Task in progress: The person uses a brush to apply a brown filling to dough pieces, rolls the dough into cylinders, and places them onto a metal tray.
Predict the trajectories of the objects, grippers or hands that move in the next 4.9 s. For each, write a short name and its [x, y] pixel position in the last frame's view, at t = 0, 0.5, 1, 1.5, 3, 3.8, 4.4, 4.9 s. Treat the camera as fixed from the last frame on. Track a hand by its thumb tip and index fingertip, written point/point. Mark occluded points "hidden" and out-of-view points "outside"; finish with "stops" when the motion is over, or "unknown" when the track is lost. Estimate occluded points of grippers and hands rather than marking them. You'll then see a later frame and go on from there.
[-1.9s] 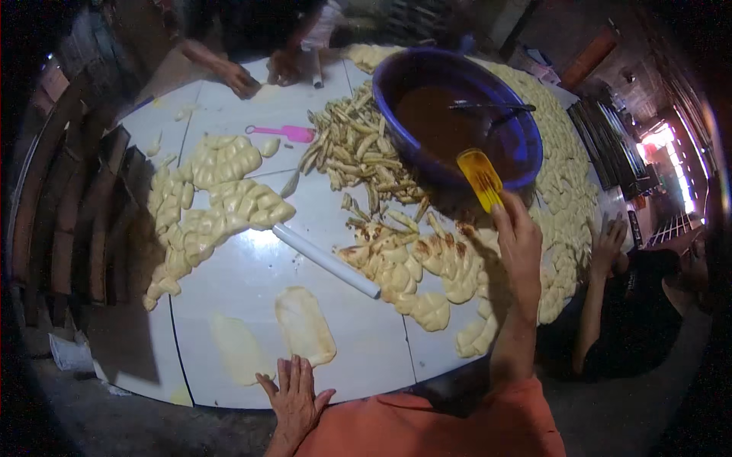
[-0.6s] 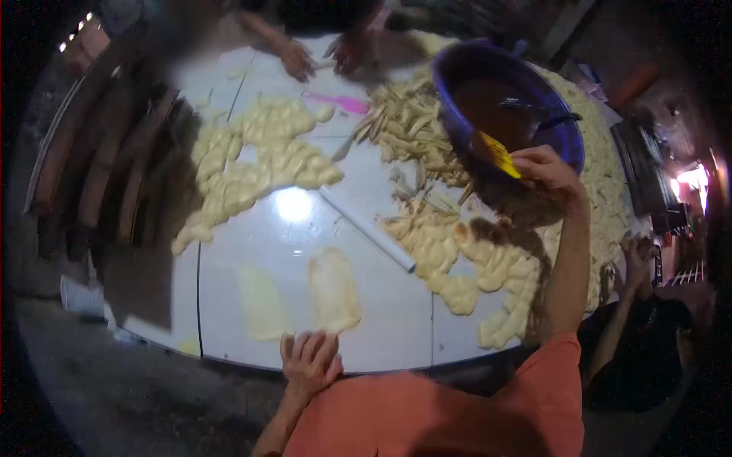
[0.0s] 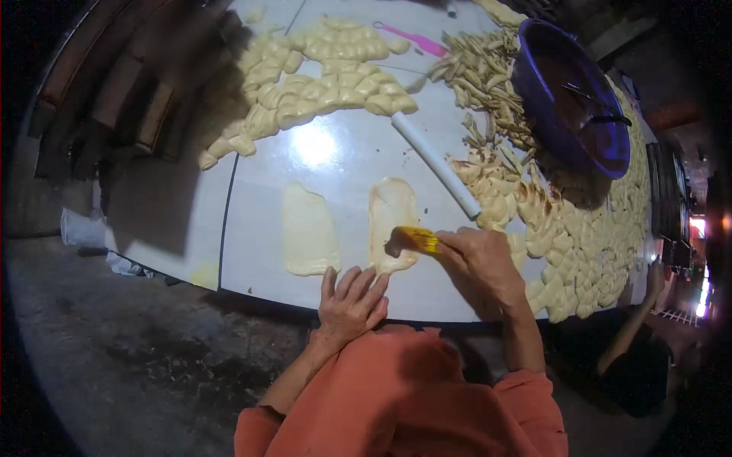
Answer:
yellow plastic spatula: [422, 240] [422, 233] [455, 229] [571, 119] [333, 239] [344, 248] [532, 150] [604, 157]
left hand: [381, 297]/[383, 275] [389, 296]/[388, 269] [405, 295]/[409, 269] [386, 301]/[389, 280] [333, 290]/[319, 268] [342, 286]/[318, 248] [326, 289]/[315, 262] [316, 288]/[315, 269]
right hand: [441, 250]/[441, 236] [442, 254]/[440, 239] [469, 249]/[471, 234] [574, 133]/[576, 126] [368, 240]/[359, 224] [375, 263]/[376, 246] [536, 177]/[535, 165] [599, 179]/[601, 170]

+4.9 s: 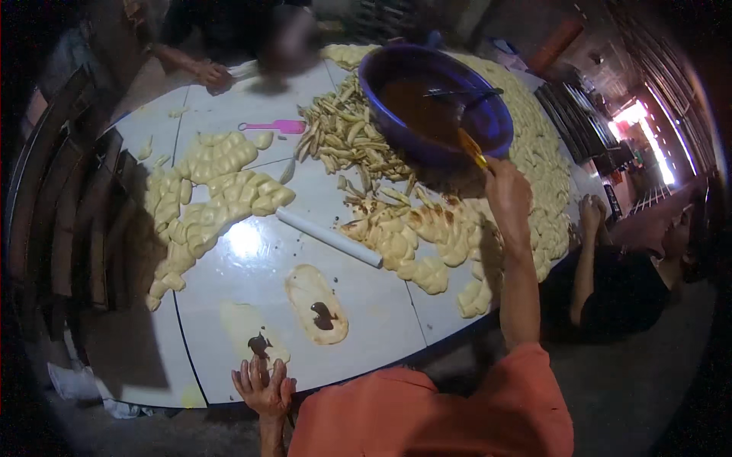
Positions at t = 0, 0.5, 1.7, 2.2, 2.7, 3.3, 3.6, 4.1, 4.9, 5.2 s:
yellow plastic spatula: [474, 151] [433, 212] [435, 219] stops
brown-smeared dough sheet: [317, 304] [317, 304] [317, 304] [317, 304] [314, 305] [315, 300] [313, 298] [309, 295] [308, 287] [307, 283]
banana strip: hidden hidden [354, 229] [330, 319] [331, 319] hidden hidden hidden hidden hidden
left hand: [285, 376]/[277, 361] [282, 378]/[265, 363] [288, 372]/[271, 358] [324, 348]/[321, 340] [324, 339]/[320, 331] [319, 325]/[317, 310] [306, 323]/[300, 318] [307, 321]/[304, 310] [302, 309]/[301, 296] [299, 304]/[295, 289]
right hand: [484, 167]/[484, 158] [435, 215]/[448, 201] [364, 239]/[366, 232] [347, 323]/[342, 314] [353, 330]/[352, 324] [350, 308]/[344, 297] [338, 306]/[341, 299] [338, 309]/[334, 294] [336, 298]/[326, 282] [330, 290]/[322, 274]

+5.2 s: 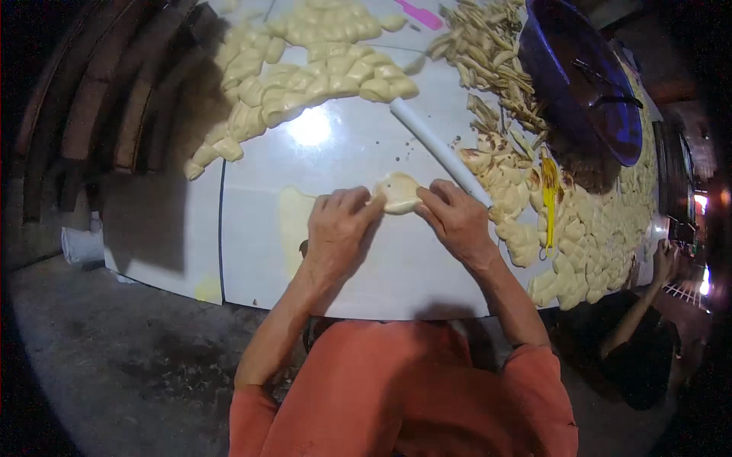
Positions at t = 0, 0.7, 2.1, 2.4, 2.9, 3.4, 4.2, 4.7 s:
brown-smeared dough sheet: [399, 197] [399, 187] [429, 230] stops
banana strip: hidden hidden [475, 110] [478, 111] [460, 153] [330, 259] [320, 266] [318, 265]
left hand: [377, 217]/[382, 198] [379, 198]/[385, 178] [343, 264]/[341, 248] [331, 272]/[327, 256] [296, 283]/[288, 269] [300, 283]/[296, 271] [307, 275]/[307, 264] [298, 279]/[297, 265]
right hand: [417, 213]/[417, 192] [415, 201]/[412, 178] [481, 120]/[484, 117] [484, 123]/[486, 120] [463, 159]/[458, 154] [346, 266]/[340, 255] [358, 256]/[356, 245] [479, 120]/[486, 116]

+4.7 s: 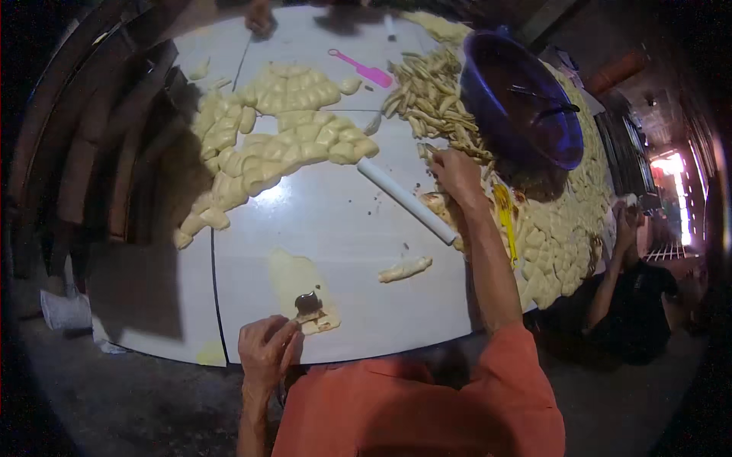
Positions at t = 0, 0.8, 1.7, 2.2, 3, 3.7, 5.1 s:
pale dough sheet: [303, 292] [303, 292] [303, 292] [300, 293] [298, 288] [295, 283] [289, 272]
banana strip: [429, 152] [365, 243] [311, 310] [312, 311] hidden hidden hidden
left hand: [294, 334]/[292, 320] [296, 329]/[293, 318] [306, 324]/[300, 310] [303, 336]/[295, 326] [298, 321]/[293, 305] [296, 311]/[289, 303] [284, 292]/[282, 274]
right hand: [431, 163]/[436, 158] [371, 244]/[372, 237] [322, 311]/[320, 302] [338, 327]/[337, 316] [331, 309]/[325, 296] [322, 299]/[327, 291] [322, 281]/[313, 265]

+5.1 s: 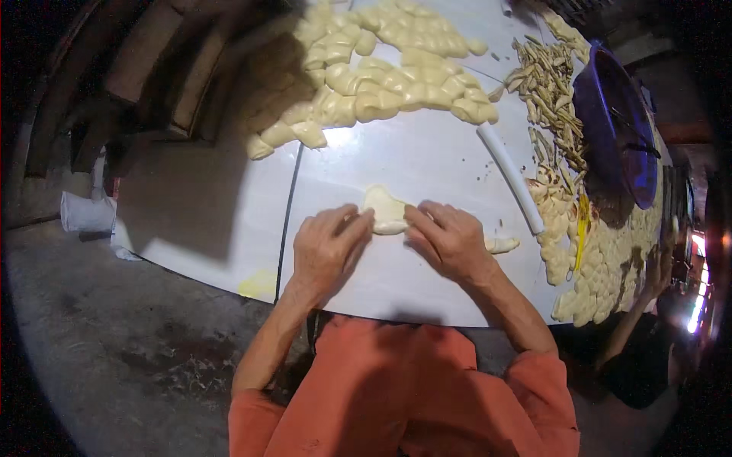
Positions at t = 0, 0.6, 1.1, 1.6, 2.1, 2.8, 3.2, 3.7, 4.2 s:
brown-smeared dough sheet: [499, 244] [499, 244] [499, 244] [499, 244] [499, 244] [499, 244] [506, 245] [474, 241] hidden
pale dough sheet: [388, 215] [388, 212] [387, 207] [388, 200] [389, 192] [493, 233] [495, 238] [460, 221] [106, 23]
left hand: [366, 235]/[374, 215] [370, 243]/[371, 203] [368, 223]/[373, 206] [369, 213]/[376, 199] [369, 201]/[372, 176] [475, 242]/[475, 230] [476, 246]/[480, 236] [436, 239]/[434, 227] unknown
right hand: [411, 234]/[409, 215] [410, 234]/[408, 194] [410, 221]/[407, 204] [410, 216]/[407, 194] [410, 197]/[409, 176] [508, 235]/[503, 222] [505, 252]/[507, 234] [483, 231]/[480, 209] unknown

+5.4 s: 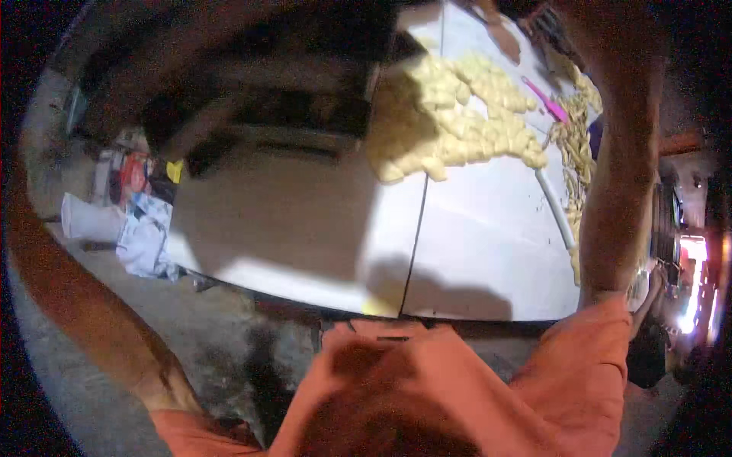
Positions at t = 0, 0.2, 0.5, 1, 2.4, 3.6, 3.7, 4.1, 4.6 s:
small lump of dough: [535, 158] [535, 158] [535, 158] [535, 158] [542, 167] [519, 258] [513, 260] [498, 263] [493, 270]
right hand: outside [430, 285]/[417, 259] [371, 347]/[352, 314] [491, 294]/[515, 265] [551, 167]/[546, 165] [516, 253]/[513, 245] [510, 253]/[507, 247] [494, 257]/[491, 257] [498, 285]/[498, 261]

